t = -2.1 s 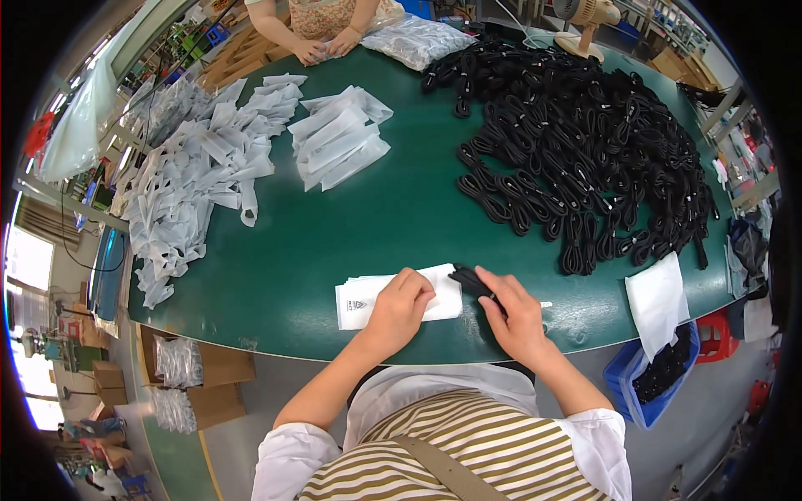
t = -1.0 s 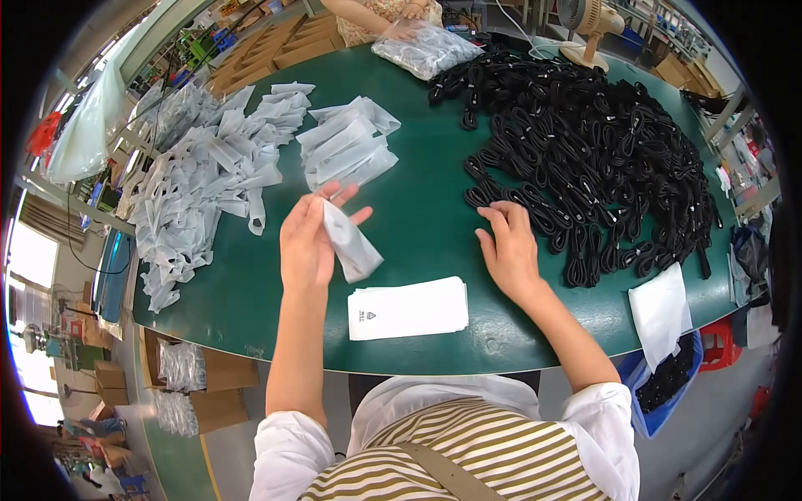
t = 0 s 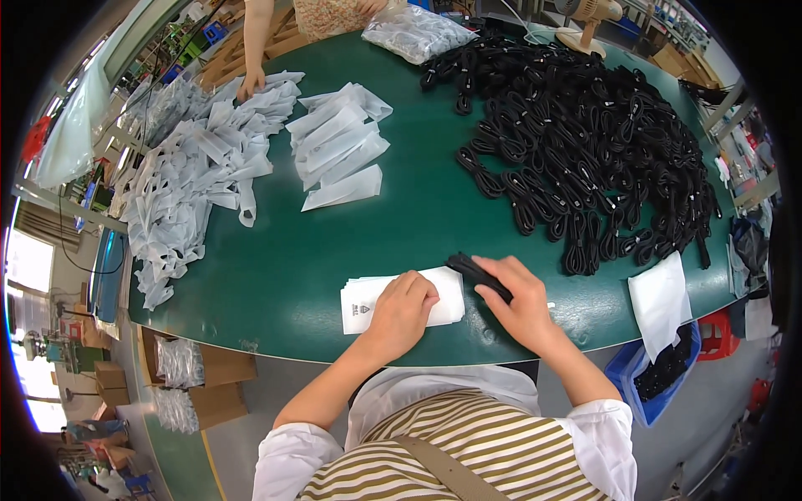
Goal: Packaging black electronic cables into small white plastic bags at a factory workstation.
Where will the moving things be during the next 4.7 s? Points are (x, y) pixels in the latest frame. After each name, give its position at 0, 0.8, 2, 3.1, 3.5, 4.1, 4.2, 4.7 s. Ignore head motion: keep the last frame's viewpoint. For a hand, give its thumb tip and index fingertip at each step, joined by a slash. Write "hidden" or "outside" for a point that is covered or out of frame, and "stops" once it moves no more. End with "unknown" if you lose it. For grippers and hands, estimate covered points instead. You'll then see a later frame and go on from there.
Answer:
coiled black cable: (479, 277) (475, 309) hidden hidden hidden hidden hidden hidden
small white plastic bag: (401, 298) (403, 289) (339, 215) (341, 203) stops
coiled black cable: (477, 173) (477, 173) (477, 165) (471, 315) (436, 290) hidden hidden hidden
small white plastic bag: hidden hidden (402, 301) (401, 310) (414, 300) (322, 224) (316, 226) (354, 226)
coiled black cable: hidden hidden hidden (522, 209) (522, 209) (518, 195) (517, 197) (497, 239)
left hand: (436, 302)/(431, 297) (435, 304)/(434, 302) (345, 199)/(339, 190) (446, 312)/(444, 311) (415, 281)/(410, 283) (295, 195)/(298, 196) (289, 188)/(290, 189) (442, 292)/(437, 281)
right hand: (482, 288)/(480, 259) (473, 322)/(463, 298) (481, 183)/(487, 169) (475, 318)/(467, 297) (455, 301)/(450, 282) (517, 221)/(521, 202) (519, 222)/(522, 202) (502, 247)/(502, 223)

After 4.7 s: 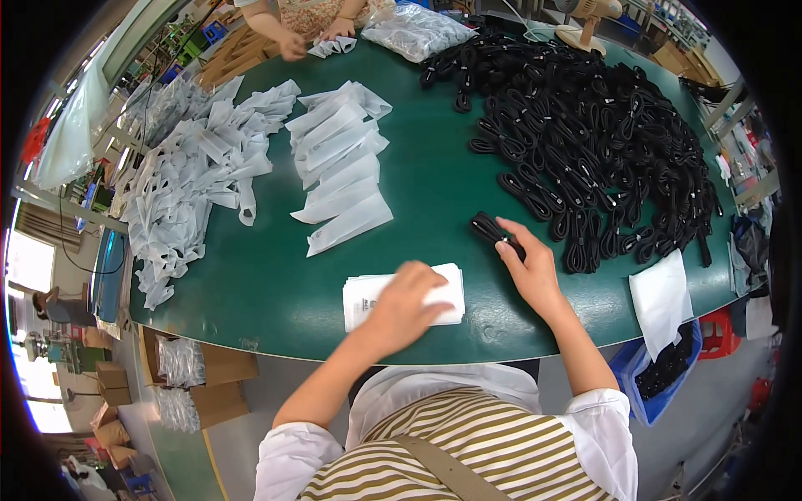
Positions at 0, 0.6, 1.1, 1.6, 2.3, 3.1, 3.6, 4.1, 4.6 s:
coiled black cable: (496, 237) (473, 304) (455, 301) hidden hidden hidden hidden hidden hidden
small white plastic bag: (401, 297) (402, 297) (407, 298) (319, 187) (350, 202) (350, 202) (350, 202) hidden hidden
coiled black cable: (523, 197) (523, 197) (523, 197) (515, 189) (488, 274) (476, 303) (432, 282) hidden hidden
small white plastic bag: hidden hidden hidden (402, 299) (401, 298) (404, 295) (414, 293) (345, 196) (334, 191)
coiled black cable: hidden hidden hidden hidden (537, 189) (537, 189) (537, 189) (527, 184) (498, 214)
left hand: (441, 291)/(436, 279) (438, 299)/(434, 293) (432, 294)/(425, 293) (310, 171)/(308, 171) (439, 297)/(435, 291) (440, 303)/(438, 299) (414, 281)/(407, 280) (350, 195)/(335, 179) (351, 204)/(350, 167)
right hand: (502, 245)/(502, 221) (490, 315)/(484, 294) (459, 309)/(453, 290) (523, 211)/(528, 192) (496, 284)/(498, 263) (485, 313)/(483, 293) (451, 297)/(449, 279) (530, 205)/(533, 185) (502, 223)/(502, 202)

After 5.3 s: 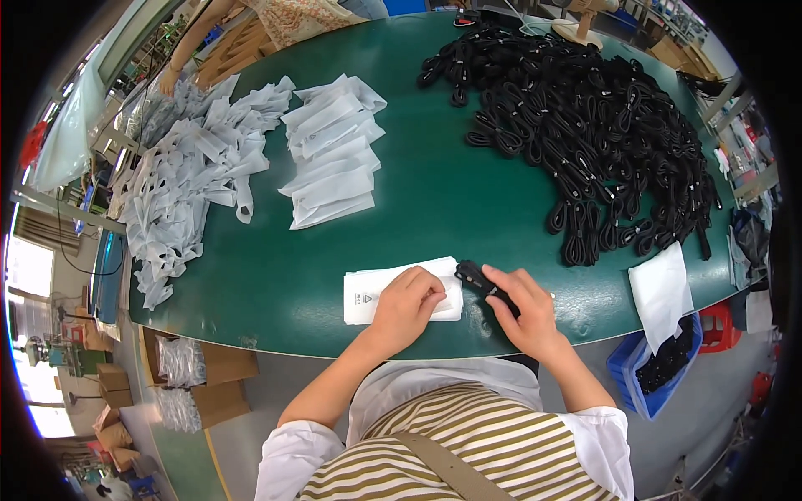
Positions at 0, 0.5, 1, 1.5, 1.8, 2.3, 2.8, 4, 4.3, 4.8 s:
small white plastic bag: (401, 292) (411, 280) (326, 244) (339, 229) (339, 229) (339, 229) (339, 229) hidden hidden hidden
coiled black cable: hidden hidden hidden (547, 225) (498, 273) (469, 301) (425, 264) hidden hidden hidden
small white plastic bag: hidden hidden (401, 290) (401, 290) (401, 291) (403, 291) (411, 281) (343, 222) stops
coiled black cable: hidden hidden hidden (529, 193) (499, 195) (499, 195) (499, 195) (487, 266) (482, 299) (469, 301)
left hand: (440, 300)/(437, 293) (448, 306)/(446, 306) (303, 209)/(308, 213) (449, 301)/(449, 290) (436, 293)/(432, 289) (436, 299)/(433, 294) (404, 280)/(397, 274) (443, 294)/(441, 290) (433, 293)/(430, 291) (439, 306)/(438, 305)
right hand: (494, 298)/(489, 268) (470, 309)/(465, 291) (532, 224)/(538, 203) (548, 238)/(554, 228) (510, 286)/(509, 268) (483, 304)/(476, 289) (454, 293)/(447, 268) (491, 276)/(489, 249) (493, 309)/(487, 283) (463, 308)/(461, 289)

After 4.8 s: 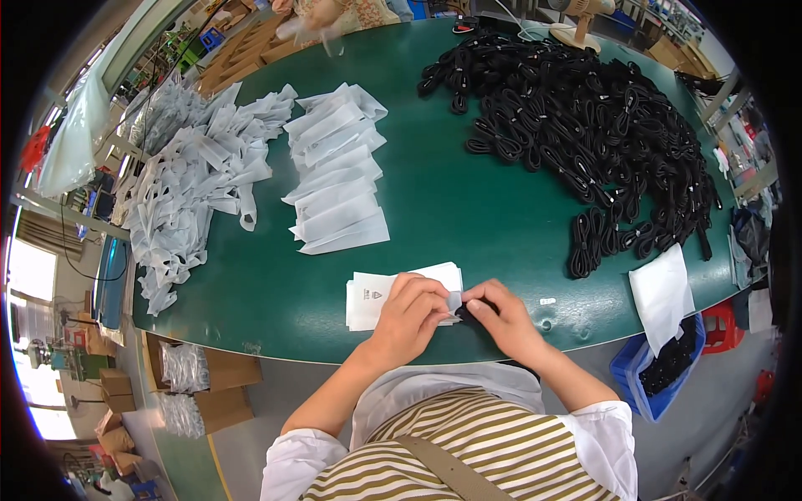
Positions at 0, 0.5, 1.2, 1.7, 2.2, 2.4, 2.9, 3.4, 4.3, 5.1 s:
small white plastic bag: (403, 298) (301, 230) (356, 212) (356, 212) (356, 212) (356, 212) (356, 212) (354, 214) hidden (329, 207)
coiled black cable: (580, 247) (580, 247) (516, 261) (473, 317) (455, 285) (435, 289) hidden hidden hidden hidden
small white plastic bag: hidden (402, 297) (403, 297) (403, 297) (406, 295) (407, 293) (398, 289) (338, 254) (343, 200) (340, 228)
coiled black cable: (598, 238) (598, 238) (598, 238) (598, 238) (598, 238) (598, 238) (598, 238) (598, 238) (598, 238) (519, 260)
left hand: (441, 312)/(439, 311) (269, 207)/(281, 203) (444, 309)/(443, 300) (441, 309)/(438, 306) (434, 299)/(422, 294) (423, 287)/(415, 289) (415, 271)/(416, 260) (354, 272)/(342, 229) (352, 220)/(342, 174) (454, 308)/(448, 298)
right hand: (465, 314)/(463, 295) (556, 250)/(564, 231) (527, 277)/(531, 261) (477, 321)/(479, 306) (451, 300)/(463, 268) (440, 304)/(450, 267) (421, 289)/(414, 268) (396, 202)/(395, 194) (567, 177)/(581, 152) (526, 279)/(531, 262)

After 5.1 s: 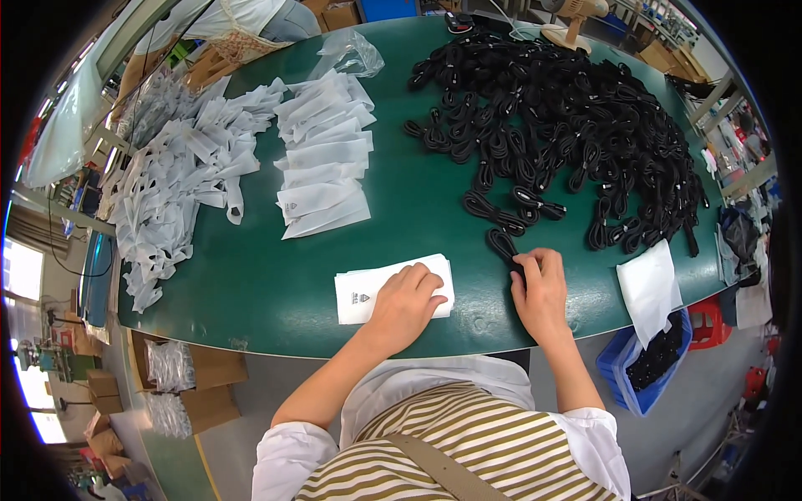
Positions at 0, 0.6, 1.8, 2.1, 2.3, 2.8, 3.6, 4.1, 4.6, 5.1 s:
coiled black cable: (508, 253) (481, 288) hidden hidden hidden hidden hidden hidden hidden hidden
small white plastic bag: (392, 289) (394, 290) (317, 234) (320, 222) (340, 250) stops
coiled black cable: (494, 213) (494, 213) (494, 213) (482, 209) (491, 214) (485, 278) (452, 300) hidden hidden hidden
small white plastic bag: hidden hidden (396, 289) (396, 289) (396, 289) (394, 291) (400, 291) (397, 268) (306, 227) (319, 229)
coiled black cable: (539, 203) (539, 203) (539, 203) (539, 203) (539, 203) (539, 203) (539, 203) (539, 203) (535, 203) (497, 247)
left hand: (443, 301)/(438, 291) (431, 288)/(427, 285) (289, 227)/(295, 228) (328, 208)/(325, 204) (356, 233)/(353, 223) (435, 295)/(431, 289) (422, 290)/(414, 286) (374, 243)/(385, 250) (319, 197)/(316, 190) (437, 294)/(436, 287)
right hand: (515, 273)/(520, 256) (496, 304)/(491, 275) (477, 240)/(477, 216) (499, 226)/(497, 203) (500, 237)/(500, 214) (495, 295)/(496, 272) (444, 319)/(438, 296) (426, 286)/(410, 258) (541, 213)/(545, 196) (507, 268)/(504, 243)

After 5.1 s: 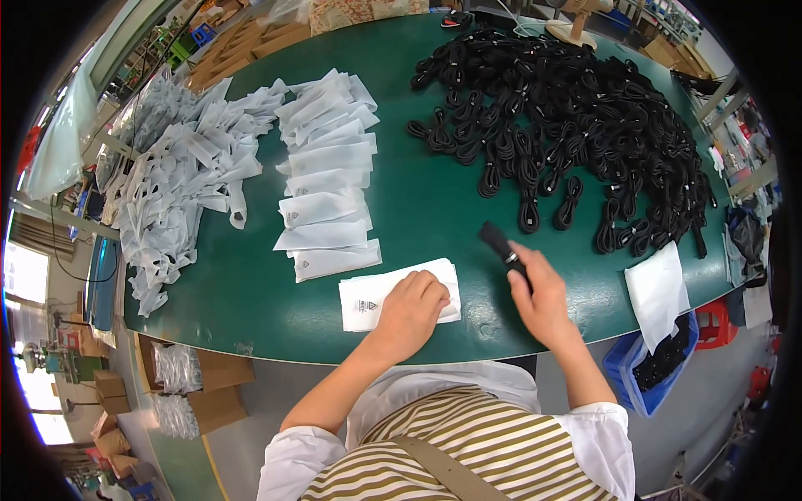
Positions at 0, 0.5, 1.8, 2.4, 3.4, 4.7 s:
coiled black cable: (505, 254) (484, 319) hidden hidden hidden hidden
small white plastic bag: (399, 296) (405, 307) (328, 231) (328, 231) (328, 231) hidden
coiled black cable: (529, 210) (529, 210) (494, 254) (484, 295) hidden hidden
small white plastic bag: hidden hidden (399, 296) (394, 295) (294, 237) (329, 233)
coiled black cable: hidden hidden (487, 171) (487, 171) (487, 171) (474, 324)
left hand: (444, 300)/(443, 293) (443, 311)/(442, 309) (447, 305)/(446, 292) (435, 297)/(432, 293) (275, 206)/(281, 206) (443, 313)/(441, 312)
right hand: (515, 274)/(512, 249) (487, 329)/(476, 304) (509, 260)/(504, 253) (499, 295)/(493, 281) (481, 192)/(483, 170) (468, 318)/(465, 304)

